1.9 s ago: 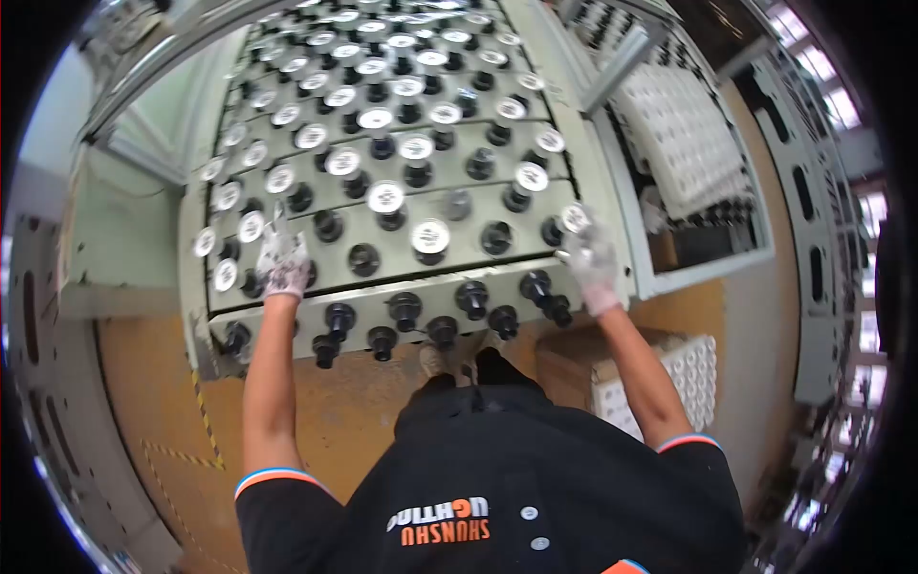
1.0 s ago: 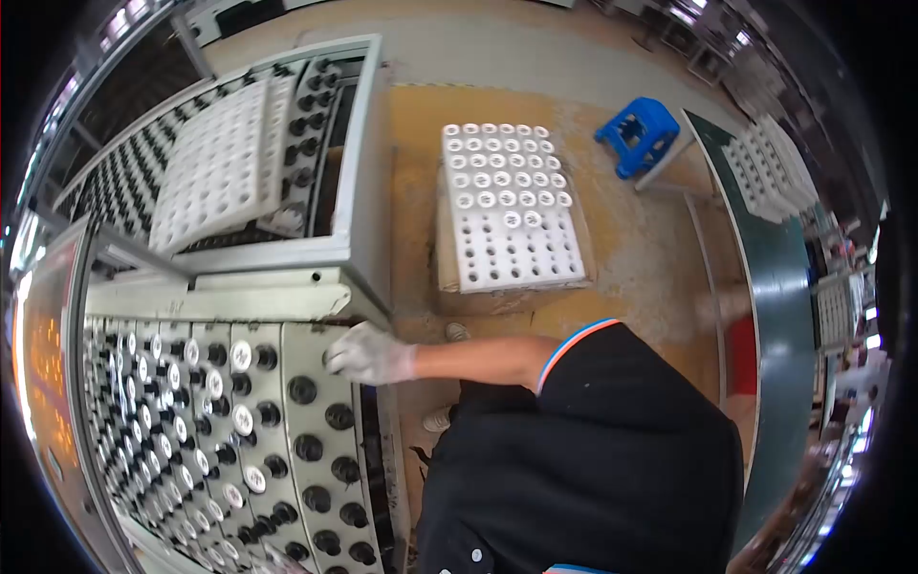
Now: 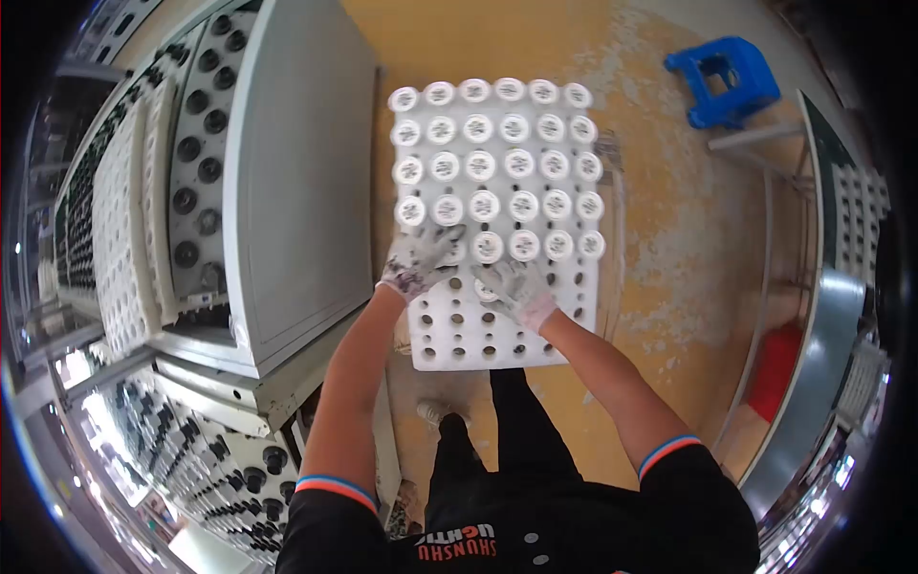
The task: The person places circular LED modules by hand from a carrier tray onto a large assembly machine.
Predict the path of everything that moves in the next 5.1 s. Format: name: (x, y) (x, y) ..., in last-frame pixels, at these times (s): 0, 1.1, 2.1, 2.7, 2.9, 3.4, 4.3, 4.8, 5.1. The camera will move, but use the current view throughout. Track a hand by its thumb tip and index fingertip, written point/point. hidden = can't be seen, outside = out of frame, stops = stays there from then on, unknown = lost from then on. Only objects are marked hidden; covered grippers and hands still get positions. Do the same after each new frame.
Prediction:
round white LED module: (412, 244) outside outside outside outside outside hidden hidden hidden
round white LED module: (450, 248) outside outside hidden hidden hidden hidden hidden hidden
round white LED module: (488, 287) (413, 338) (263, 436) (259, 422) (259, 422) (259, 422) hidden hidden hidden
round white LED module: (524, 284) (368, 384) (237, 518) (237, 518) (237, 518) (237, 518) hidden hidden hidden
round white LED module: (488, 247) (488, 247) (488, 247) (488, 247) (488, 247) (488, 247) (488, 247) (491, 245) (507, 243)
round white LED module: (591, 244) (591, 244) (591, 244) (591, 244) (591, 244) (591, 244) (591, 244) (586, 244) (532, 278)
left hand: (454, 269)/(461, 226) outside outside outside outside (285, 560)/(272, 563) (411, 401)/(404, 375) (521, 268)/(533, 228) (515, 273)/(518, 237)
right hand: (484, 304)/(474, 265) (356, 422)/(347, 393) (264, 537)/(250, 536) (288, 565)/(287, 564) (291, 558)/(289, 556) outside (563, 291)/(572, 255) (573, 239)/(556, 218) (555, 240)/(547, 225)

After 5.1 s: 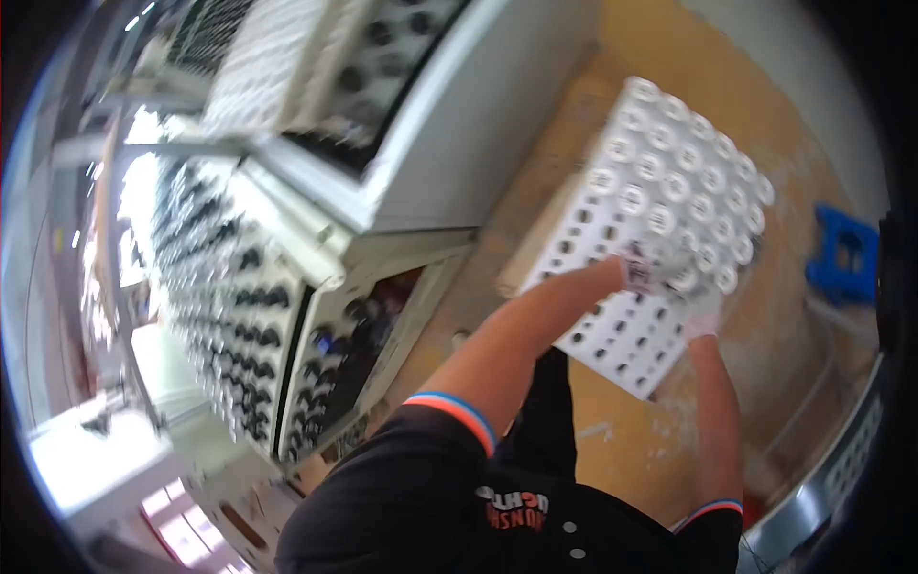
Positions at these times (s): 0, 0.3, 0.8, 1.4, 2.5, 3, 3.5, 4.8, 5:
round white LED module: (666, 261) (490, 303) (226, 399) (218, 361) hidden hidden hidden hidden hidden
round white LED module: (683, 278) (517, 311) (231, 390) (241, 348) (215, 338) hidden hidden hidden hidden
round white LED module: (696, 287) (624, 296) (446, 313) (226, 306) (227, 294) (227, 294) hidden hidden hidden
round white LED module: (660, 304) (592, 304) (444, 301) (208, 309) (236, 287) hidden hidden hidden hidden
round white LED module: (602, 182) (602, 182) (602, 182) (602, 182) (602, 182) (602, 182) (602, 182) (463, 262) (310, 372)
round white LED module: (633, 199) (633, 199) (633, 199) (633, 199) (633, 199) (633, 199) (633, 199) (490, 269) (338, 367)
left hand: (655, 289)/(674, 262) (516, 327)/(507, 295) (225, 395)/(217, 395) (241, 355)/(229, 351) (228, 312)/(209, 300) (232, 309)/(208, 300) (370, 293)/(373, 270) (504, 291)/(483, 247) (329, 372)/(319, 361)
right hand: (685, 284)/(685, 267) (681, 287)/(700, 267) (439, 319)/(447, 285) (227, 321)/(211, 298) (243, 290)/(248, 288) (249, 314)/(229, 288) (615, 306)/(624, 288) (701, 264)/(718, 240) (683, 278)/(711, 262)

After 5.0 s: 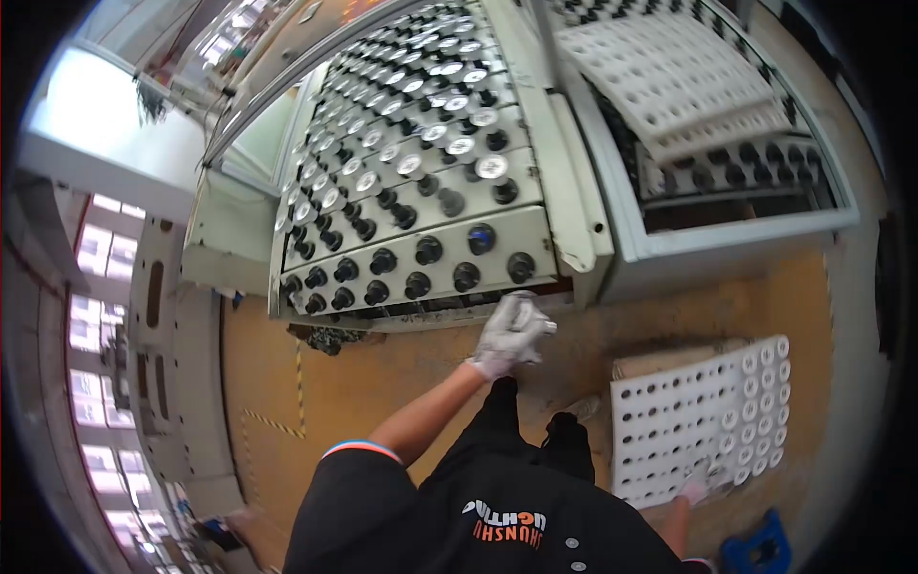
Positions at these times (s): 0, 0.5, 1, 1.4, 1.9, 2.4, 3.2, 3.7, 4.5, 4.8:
round white LED module: (524, 309) (268, 251) (284, 223) hidden hidden hidden hidden hidden hidden hidden
round white LED module: (542, 326) (283, 248) (300, 246) (285, 237) (304, 209) (304, 209) hidden hidden hidden hidden
round white LED module: hidden (532, 278) (431, 173) (442, 184) (416, 141) hidden hidden hidden hidden hidden
round white LED module: hidden (572, 265) (489, 164) (489, 164) (489, 164) (489, 164) hidden hidden hidden hidden
round white LED module: (750, 366) (750, 366) (750, 366) (750, 366) (750, 366) (750, 366) (750, 366) (755, 364) (709, 378) (506, 350)
round white LED module: (751, 388) (751, 388) (751, 388) (751, 388) (751, 388) (751, 388) (751, 388) (751, 388) (709, 392) (515, 364)
left hand: (546, 326)/(538, 308) (279, 242)/(272, 243) (309, 245)/(298, 236) (285, 227)/(271, 225) (332, 211)/(321, 193) (340, 216)/(331, 206) (585, 301)/(599, 277) (742, 386)/(766, 382) (710, 401)/(715, 377) (525, 363)/(511, 348)
right hand: (706, 460)/(723, 465) (538, 270)/(563, 245) (431, 190)/(432, 162) (441, 200)/(440, 170) (386, 189)/(385, 181) (373, 211)/(379, 196) (673, 473)/(692, 473) (741, 429)/(743, 411) (713, 425)/(730, 413) (717, 424)/(737, 415)

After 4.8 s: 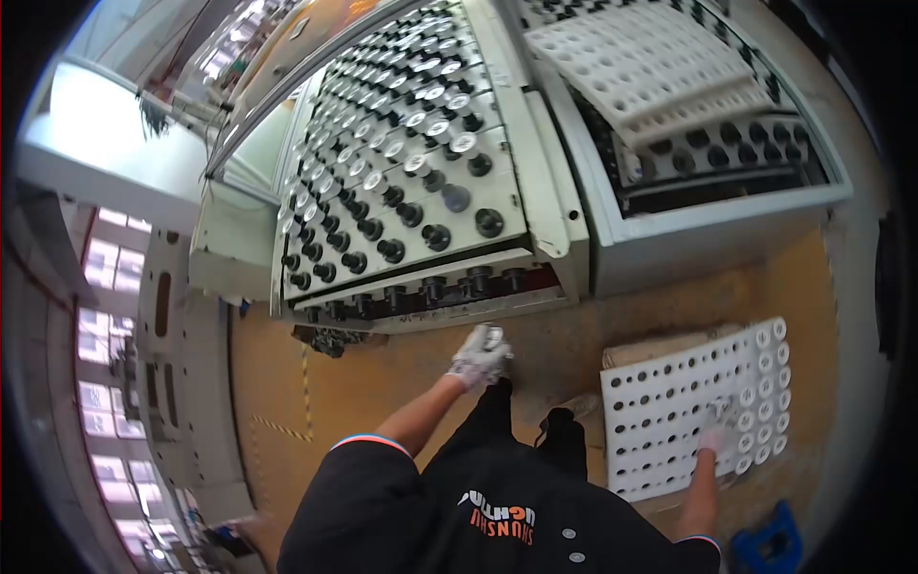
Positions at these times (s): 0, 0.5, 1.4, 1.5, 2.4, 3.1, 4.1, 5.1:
round white LED module: (488, 337) (273, 283) (286, 254) (273, 256) (279, 245) hidden hidden hidden
round white LED module: (498, 352) (292, 277) (301, 253) (291, 252) (292, 223) hidden hidden hidden
round white LED module: (717, 413) (556, 316) (355, 192) (361, 201) (379, 177) hidden hidden hidden
round white LED module: hidden (560, 284) (369, 180) (369, 180) (369, 180) hidden hidden hidden
round white LED module: (748, 398) (748, 398) (748, 398) (748, 398) (748, 398) (748, 398) (746, 399) (358, 295)
round white LED module: (747, 422) (747, 422) (747, 422) (747, 422) (747, 422) (747, 422) (743, 423) (379, 292)
round white LED module: (746, 444) (746, 444) (746, 444) (746, 444) (746, 444) (746, 444) (739, 442) (698, 397)
round white LED module: (744, 464) (744, 464) (744, 464) (744, 464) (744, 464) (744, 464) (739, 463) (719, 399)
left hand: (506, 349)/(493, 336) (285, 275)/(272, 275) (302, 256)/(290, 244) (291, 254)/(276, 242) (320, 225)/(306, 212) (339, 219)/(336, 203) (731, 423)/(749, 425) (378, 289)/(372, 286)
right hand: (713, 412)/(734, 402) (546, 284)/(561, 259) (342, 205)/(340, 188) (348, 208)/(344, 193) (350, 216)/(357, 215) (568, 380)/(571, 375) (730, 442)/(752, 435) (708, 386)/(724, 386)

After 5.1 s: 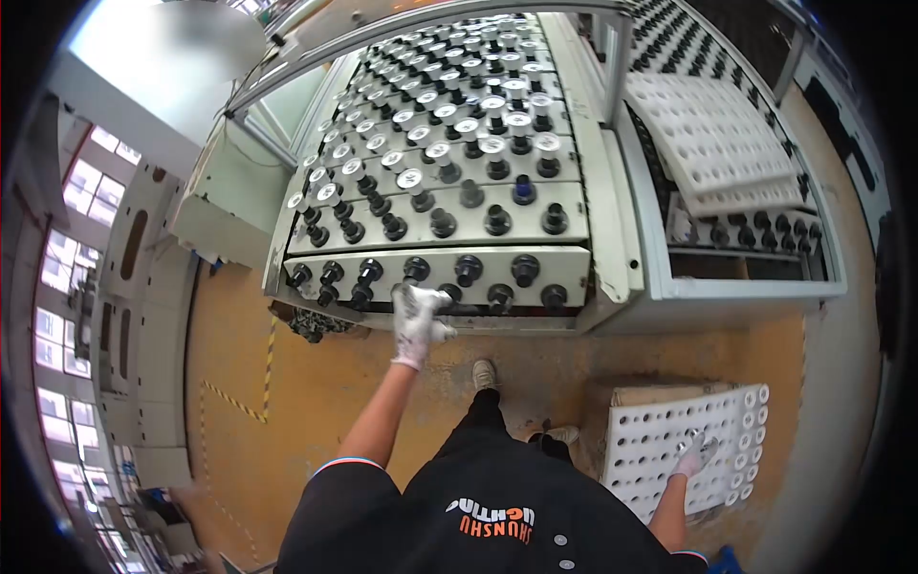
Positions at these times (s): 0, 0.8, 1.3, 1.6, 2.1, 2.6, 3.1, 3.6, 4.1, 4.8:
round white LED module: (407, 298) (365, 183) (322, 184) (322, 184) hidden hidden hidden hidden hidden hidden
round white LED module: (433, 300) (372, 195) (363, 180) (360, 179) hidden hidden hidden hidden hidden hidden
round white LED module: (691, 442) (460, 178) (467, 170) (461, 168) (461, 168) hidden hidden hidden hidden hidden
round white LED module: (709, 446) (442, 150) hidden hidden hidden hidden hidden hidden hidden hidden
round white LED module: (751, 400) (751, 400) (751, 400) (751, 400) (751, 400) (751, 400) (751, 400) (751, 400) (751, 398) (705, 386)
round white LED module: (748, 421) (748, 421) (748, 421) (748, 421) (748, 421) (748, 421) (748, 421) (748, 421) (749, 418) (699, 397)
left hand: (435, 297)/(425, 291) (380, 192)/(370, 177) (375, 193)/(360, 168) (393, 191)/(379, 166) (405, 196)/(395, 165) (410, 197)/(394, 168) (620, 360)/(623, 362) (743, 424)/(762, 419) (741, 426)/(759, 420) (703, 410)/(702, 384)
right hand: (703, 434)/(714, 435) (464, 186)/(480, 159) (464, 188)/(468, 161) (455, 179)/(481, 142) (483, 198)/(485, 199) (542, 271)/(542, 264) (638, 508)/(642, 505) (731, 484)/(746, 479) stops

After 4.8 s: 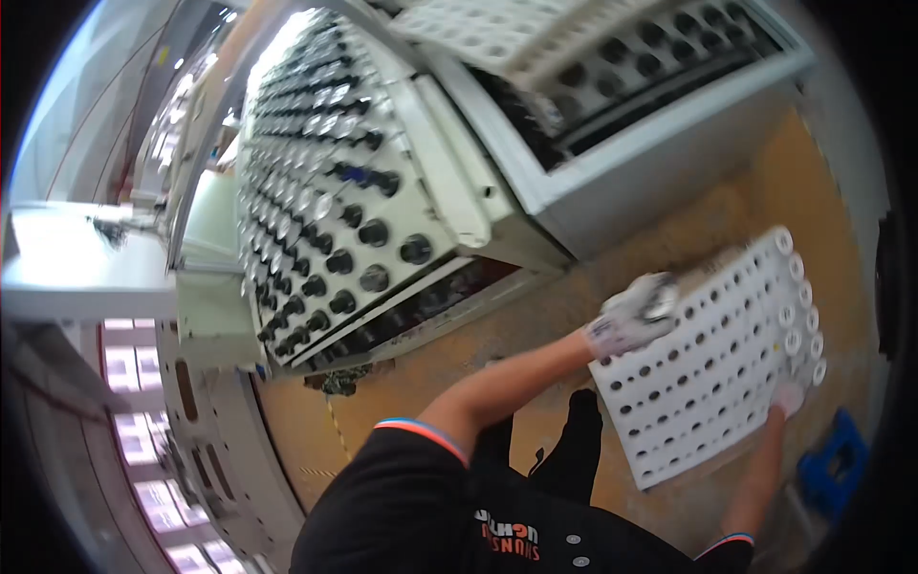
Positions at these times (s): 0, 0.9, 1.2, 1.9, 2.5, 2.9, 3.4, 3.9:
round white LED module: (654, 288) (251, 303) (234, 289) (234, 289) hidden hidden hidden hidden
round white LED module: (663, 303) (263, 294) (260, 297) (244, 299) hidden hidden hidden hidden
round white LED module: hidden (299, 270) (285, 238) (288, 237) hidden hidden hidden hidden
round white LED module: hidden (295, 261) (277, 228) hidden hidden hidden hidden hidden
left hand: (673, 320)/(662, 282) (266, 294)/(260, 292) (268, 298)/(258, 292) (264, 264)/(248, 252) (280, 261)/(271, 252) (278, 252)/(276, 239) (700, 277)/(699, 269) (788, 286)/(803, 264)
right hand: (793, 365)/(810, 358) (300, 274)/(298, 246) (287, 246)/(282, 225) (295, 237)/(296, 214) (314, 260)/(318, 251) (435, 308)/(431, 304) (777, 337)/(793, 323) (796, 326)/(795, 312)

